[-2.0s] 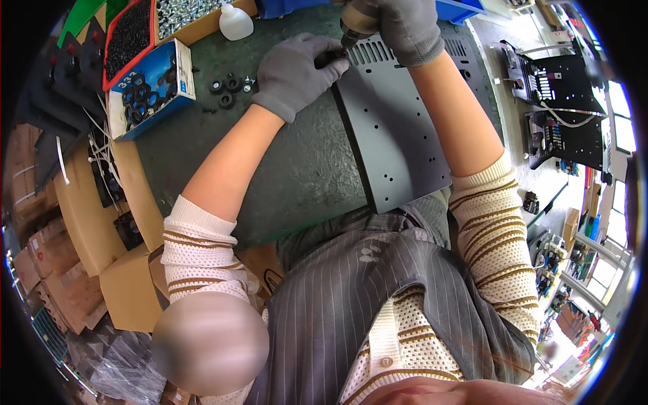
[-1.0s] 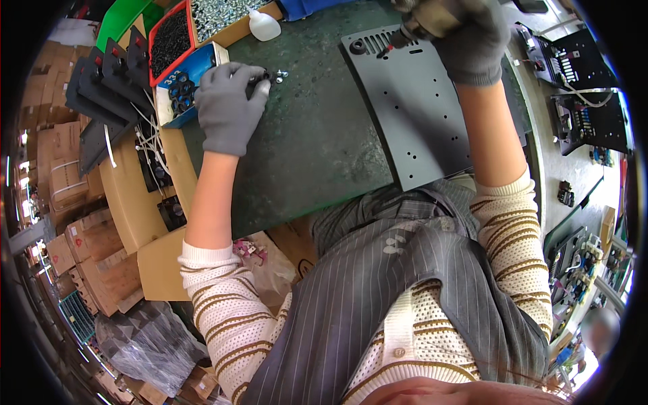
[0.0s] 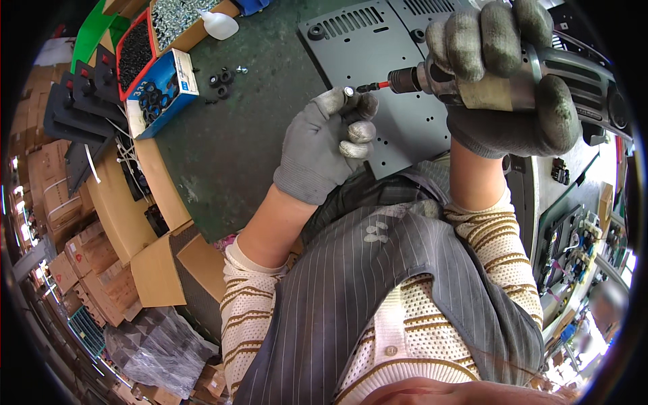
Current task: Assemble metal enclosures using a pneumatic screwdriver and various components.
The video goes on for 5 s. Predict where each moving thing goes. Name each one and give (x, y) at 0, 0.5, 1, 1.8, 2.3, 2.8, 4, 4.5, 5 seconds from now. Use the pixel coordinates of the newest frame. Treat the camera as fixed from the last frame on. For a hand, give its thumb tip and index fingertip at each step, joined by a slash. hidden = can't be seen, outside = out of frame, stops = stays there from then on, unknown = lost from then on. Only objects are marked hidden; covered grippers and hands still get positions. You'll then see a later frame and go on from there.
pneumatic screwdriver: (511, 86) (505, 86) (510, 61) (509, 32) outside outside (504, 64) (533, 56) outside
black rubber foot: hidden hidden hidden (220, 81) (345, 17) (376, 14) (383, 12) stops
black rubber foot: hidden hidden hidden hidden hidden hidden hidden (236, 39) (405, 9)
silver screw: (348, 91) (354, 95) (388, 85) (408, 56) (412, 25) hidden (382, 11) stops
left hand: (332, 89)/(351, 95) (340, 93)/(369, 96) (230, 78)/(218, 65) (227, 80)/(213, 72) (349, 24)/(342, 6) (386, 20)/(374, 8) (193, 90)/(186, 72) (235, 52)/(232, 31) (407, 19)/(404, 5)
right hand: (563, 87)/(529, 15) (536, 101)/(513, 28) (546, 58)/(516, 20) (541, 21)/outside outside outside (532, 66)/(502, 1) (548, 60)/(516, 1) outside

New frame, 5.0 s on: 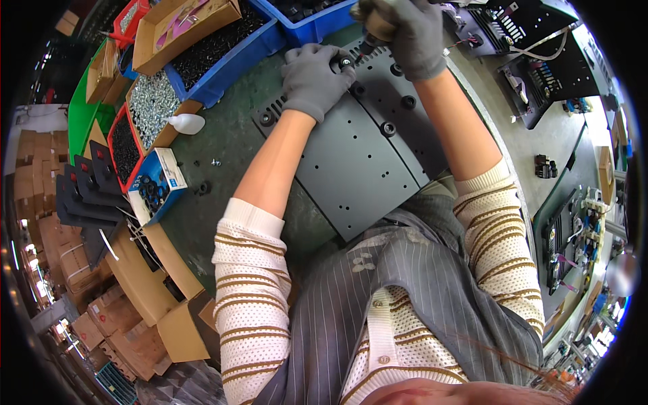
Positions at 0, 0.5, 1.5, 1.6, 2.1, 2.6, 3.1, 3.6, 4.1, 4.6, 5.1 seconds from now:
pneumatic screwdriver: (380, 22) (352, 26) (338, 11) (360, 12) (409, 136) (415, 156) (416, 195) (430, 158) (470, 124) (454, 9) outside
black rubber foot: (204, 188) (204, 188) (204, 188) (204, 188) (204, 188) (204, 188) (204, 188) (203, 185) (202, 182) (288, 100) (388, 36)
silver screw: hidden hidden hidden hidden (224, 150) (277, 169) (319, 185) (315, 215) (356, 176) (414, 44) hidden
left hand: (351, 71)/(345, 56) (346, 69)/(334, 53) (355, 61)/(337, 44) (331, 69)/(320, 47) (219, 160)/(219, 148) (268, 188)/(274, 167) (298, 187)/(328, 196) (272, 192)/(241, 167) (208, 183)/(199, 170) (378, 36)/(372, 22) (393, 42)/(384, 30)
right hand: outside (341, 3)/outside outside outside (427, 133)/(384, 71) (449, 140)/(414, 76) (445, 179)/(399, 135) (467, 148)/(422, 90) (502, 114)/(467, 66) outside outside

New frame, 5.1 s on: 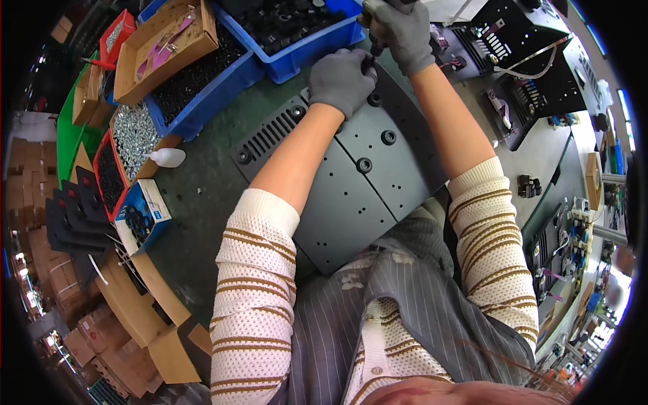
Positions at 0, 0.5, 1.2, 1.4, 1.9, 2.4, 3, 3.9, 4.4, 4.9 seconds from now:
pneumatic screwdriver: (382, 25) (377, 30) (478, 195) (446, 194) (434, 218) (477, 235) (449, 265) (509, 200) (499, 194) (496, 190)
black rubber foot: (368, 64) (368, 64) (357, 88) (357, 88) hidden hidden hidden hidden hidden hidden
silver screw: (199, 190) (199, 190) (201, 188) (201, 187) (260, 227) (318, 244) (335, 242) hidden hidden hidden
left hand: (373, 69)/(364, 56) (372, 67)/(362, 53) (204, 177)/(198, 160) (206, 191)/(200, 181) (254, 229)/(266, 211) (305, 241)/(334, 245) (326, 240)/(350, 244) (180, 185)/(174, 183) (178, 193)/(172, 187) (163, 216)/(161, 206)
right hand: outside outside (499, 204)/(491, 146) (469, 196)/(448, 140) (467, 225)/(442, 161) (507, 257)/(503, 216) (476, 300)/(463, 259) (515, 190)/(520, 173) (473, 183)/(485, 172) (472, 183)/(483, 176)

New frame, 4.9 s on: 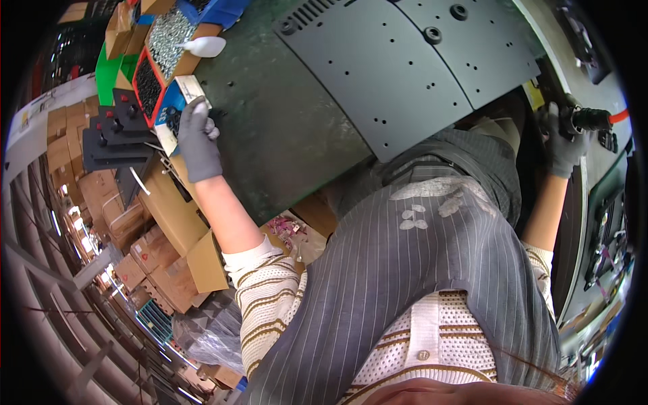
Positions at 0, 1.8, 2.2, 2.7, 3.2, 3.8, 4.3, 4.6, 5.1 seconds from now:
pneumatic screwdriver: (579, 119) (556, 110) stops
silver screw: hidden (353, 86) (359, 90) (358, 97) (360, 104) (360, 110) (365, 109) (369, 108) (363, 106)
black screw: hidden (415, 100) (409, 104) (376, 103) (374, 106) (374, 111) (377, 110) (380, 106) (376, 110)
left hand: (202, 107)/(201, 99) (356, 94)/(364, 64) (345, 89)/(364, 74) (336, 91)/(360, 77) (327, 103)/(364, 84) (343, 110)/(362, 89) (352, 113)/(363, 89) (363, 115)/(365, 88) (352, 105)/(364, 86)
right hand: (554, 104)/(566, 100) (420, 129)/(418, 99) (415, 121)/(409, 97) (390, 124)/(388, 97) (387, 126)/(387, 97) (384, 131)/(386, 103) (390, 128)/(394, 114) (389, 123)/(396, 111) (390, 129)/(392, 110)

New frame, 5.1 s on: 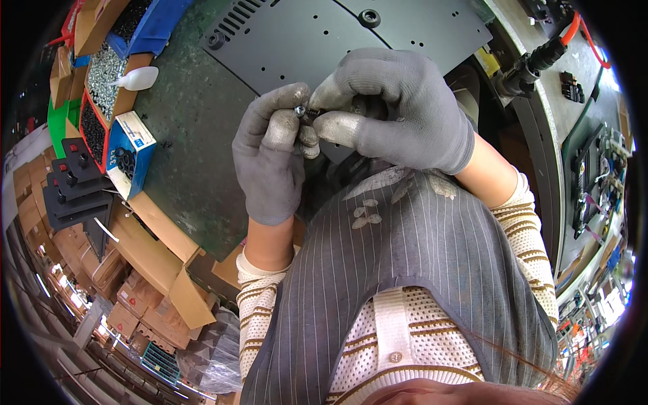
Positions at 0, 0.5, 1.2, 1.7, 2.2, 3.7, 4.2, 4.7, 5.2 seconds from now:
silver screw: (300, 110) (306, 118) (302, 125) (308, 129) (297, 126) (304, 131) (301, 125) (306, 126) (311, 127)
black screw: (313, 113) (316, 120) (314, 129) (317, 135) (321, 125) (313, 135) (315, 127) (316, 129) (321, 129)
left hand: (286, 113)/(298, 88) (290, 120)/(303, 98) (276, 123)/(305, 105) (279, 127)/(306, 105) (288, 124)/(312, 93) (290, 121)/(315, 93) (270, 125)/(310, 91) (282, 117)/(313, 92) (280, 114)/(318, 85)
right hand: (333, 131)/(331, 109) (337, 133)/(335, 113) (335, 139)/(333, 122) (338, 143)/(338, 128) (342, 135)/(335, 117) (338, 145)/(333, 131) (338, 135)/(337, 121) (337, 142)/(332, 122) (342, 145)/(335, 122)

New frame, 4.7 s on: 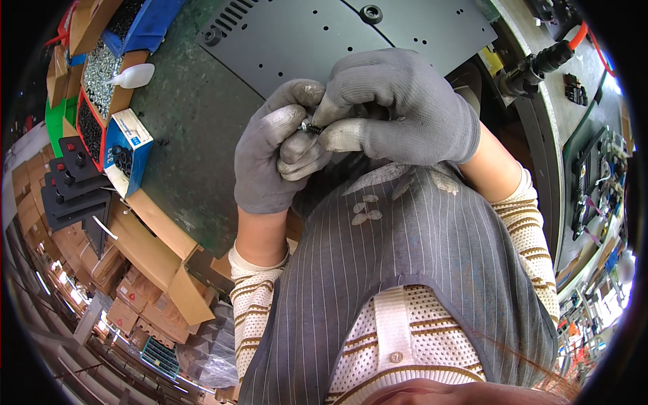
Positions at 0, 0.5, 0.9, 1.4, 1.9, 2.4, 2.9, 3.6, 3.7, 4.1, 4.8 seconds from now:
silver screw: (305, 126) (310, 127) (306, 124) (311, 122) (310, 123) (310, 121) (311, 121) (301, 116) (307, 118) (279, 121) (253, 154)
black screw: (315, 130) (320, 129) (316, 127) (321, 126) (319, 126) (317, 116) (320, 125) (320, 120) (318, 121) (325, 77) hidden
left hand: (279, 116)/(312, 90) (278, 114)/(318, 84) (294, 105)/(327, 83) (298, 102)/(332, 79) (293, 102)/(328, 78) (293, 102)/(329, 78) (299, 100)/(334, 75) (289, 102)/(313, 70) (289, 105)/(312, 71) (267, 107)/(289, 69) (251, 160)/(253, 125)
right hand: (337, 144)/(331, 123) (341, 146)/(334, 122) (338, 139)/(340, 119) (344, 136)/(344, 121) (343, 134)/(342, 120) (337, 127)/(339, 108) (344, 135)/(343, 120) (342, 129)/(338, 113) (337, 129)/(335, 118) (337, 90)/(337, 84) (212, 94)/(201, 80)

